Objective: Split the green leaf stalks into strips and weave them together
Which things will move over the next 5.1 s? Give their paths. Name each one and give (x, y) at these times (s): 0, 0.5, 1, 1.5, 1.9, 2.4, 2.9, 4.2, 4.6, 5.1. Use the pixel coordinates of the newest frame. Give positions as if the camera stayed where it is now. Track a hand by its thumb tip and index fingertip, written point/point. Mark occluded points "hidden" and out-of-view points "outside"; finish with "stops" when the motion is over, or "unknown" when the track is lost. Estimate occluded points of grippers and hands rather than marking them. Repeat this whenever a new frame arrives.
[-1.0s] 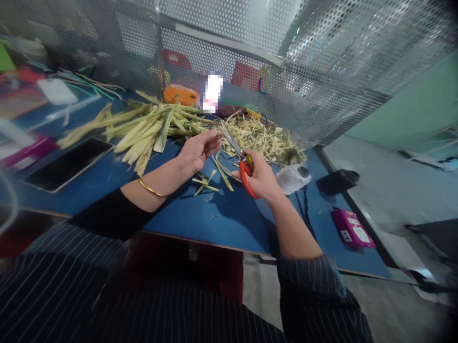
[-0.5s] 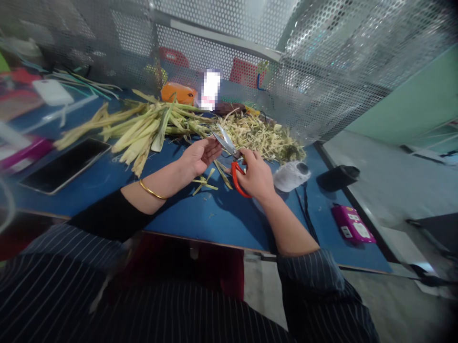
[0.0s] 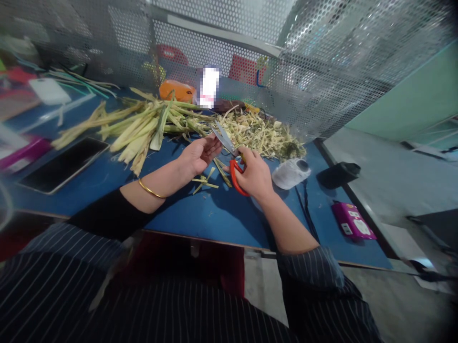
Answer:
scissors with red and yellow handles: (235, 156) (235, 156) (246, 154) (242, 169) (247, 174) (245, 193) (245, 193) (245, 193) (245, 193) (264, 199)
white thread spool: (291, 172) (291, 172) (291, 172) (291, 172) (291, 172) (291, 172) (291, 172) (273, 171) (292, 167) (292, 167)
small leaf strip piece: (216, 135) (217, 137) (218, 135) (221, 143) (193, 141) (195, 145) (218, 146) (231, 155) stops
left hand: (215, 139)/(214, 135) (215, 140)/(214, 136) (214, 132)/(215, 133) (218, 138)/(215, 137) (189, 138)/(187, 137) (191, 144)/(190, 143) (221, 145)/(217, 148) (232, 156)/(229, 157) (230, 154)/(223, 154) (230, 153)/(225, 153)
right hand: (227, 165)/(237, 151) (230, 164)/(237, 152) (240, 157)/(246, 154) (245, 174)/(248, 172) (247, 177)/(252, 171) (264, 183)/(260, 186) (267, 172)/(261, 168) (270, 167)/(279, 160) (260, 195)/(264, 182) (265, 213)/(260, 196)

